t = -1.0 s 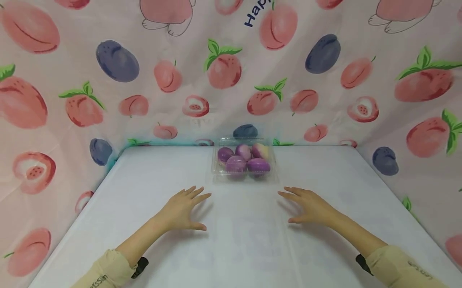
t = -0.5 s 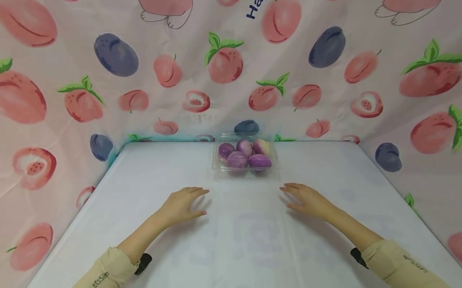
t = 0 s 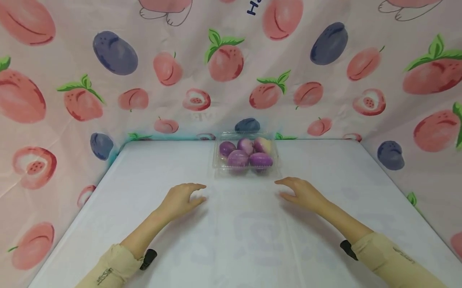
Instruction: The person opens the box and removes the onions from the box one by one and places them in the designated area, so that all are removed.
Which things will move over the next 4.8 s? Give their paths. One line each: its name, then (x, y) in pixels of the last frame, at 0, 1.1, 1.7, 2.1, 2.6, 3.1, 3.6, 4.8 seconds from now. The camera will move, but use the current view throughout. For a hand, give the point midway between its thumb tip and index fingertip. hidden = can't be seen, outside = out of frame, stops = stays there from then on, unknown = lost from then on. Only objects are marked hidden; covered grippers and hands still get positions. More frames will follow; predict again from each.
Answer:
left hand: (207, 193) (203, 169) (207, 164) (211, 162) (215, 164) stops
right hand: (279, 188) (252, 167) (235, 162) (227, 160) (221, 161) (216, 164) (217, 167) (220, 164)

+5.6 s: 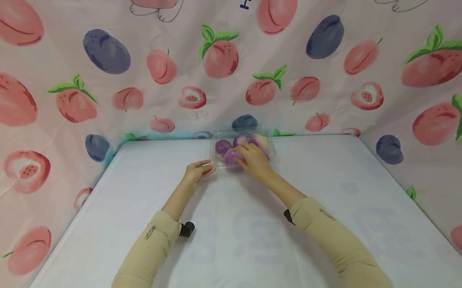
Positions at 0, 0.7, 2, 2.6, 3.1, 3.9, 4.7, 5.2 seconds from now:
left hand: (212, 164) (212, 168) (255, 168) (264, 162) (268, 164) (270, 165) (268, 170) (260, 178)
right hand: (236, 155) (269, 155) (275, 161) (277, 159) (278, 160) (278, 148) (277, 143) (277, 143)

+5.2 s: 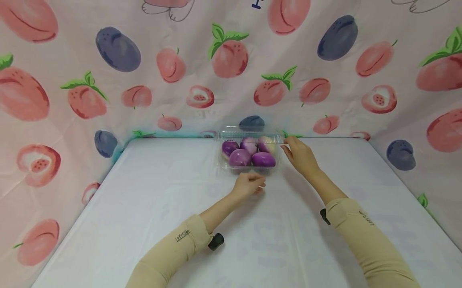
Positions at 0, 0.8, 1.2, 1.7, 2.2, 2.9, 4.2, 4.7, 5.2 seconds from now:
clear plastic clamshell box: (249, 151) (249, 152) (250, 152) (248, 153) (248, 159) (247, 167) (249, 175) (250, 178) (252, 179)
cream and purple onion: (266, 145) (266, 145) (266, 145) (266, 145) (265, 154) (266, 161) (271, 173) stops
oval purple onion: (263, 160) (263, 160) (263, 160) (263, 160) (263, 171) (263, 180) (268, 193) stops
left hand: (266, 179) (214, 158) (218, 157) (217, 162) (215, 169) (214, 180) (213, 190) (214, 193) (216, 194)
right hand: (284, 145) (284, 142) (285, 139) (287, 135) (289, 131) (291, 127) (284, 134) (282, 143) (280, 147)

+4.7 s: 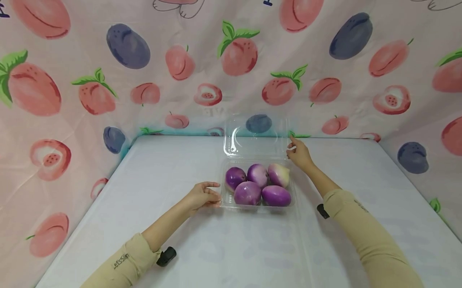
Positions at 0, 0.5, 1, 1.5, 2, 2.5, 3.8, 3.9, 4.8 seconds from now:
right hand: (290, 143) (287, 147) (286, 146) (287, 145) (287, 145) (286, 149) (282, 169) stops

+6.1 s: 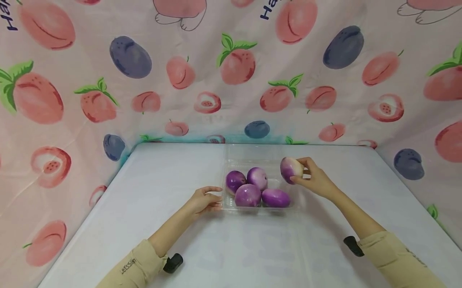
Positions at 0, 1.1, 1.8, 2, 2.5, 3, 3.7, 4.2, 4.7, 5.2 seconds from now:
cream and purple onion: (292, 170) (302, 165) (304, 160) (303, 160) (301, 163) (299, 168) stops
right hand: (295, 170) (303, 165) (305, 160) (304, 159) (302, 161) (300, 166) (300, 165) (302, 166) (305, 164) (302, 160)

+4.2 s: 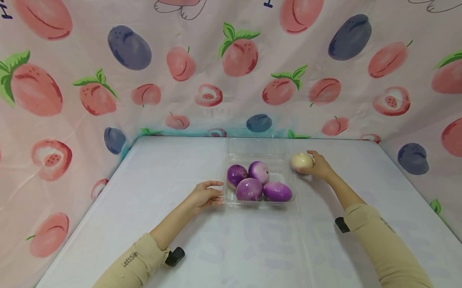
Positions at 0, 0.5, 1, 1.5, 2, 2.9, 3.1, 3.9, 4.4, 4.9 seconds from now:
right hand: (304, 161) (307, 158) (305, 155) (294, 158) (281, 172) (280, 185) (279, 186) (273, 190) (273, 190) (274, 185)

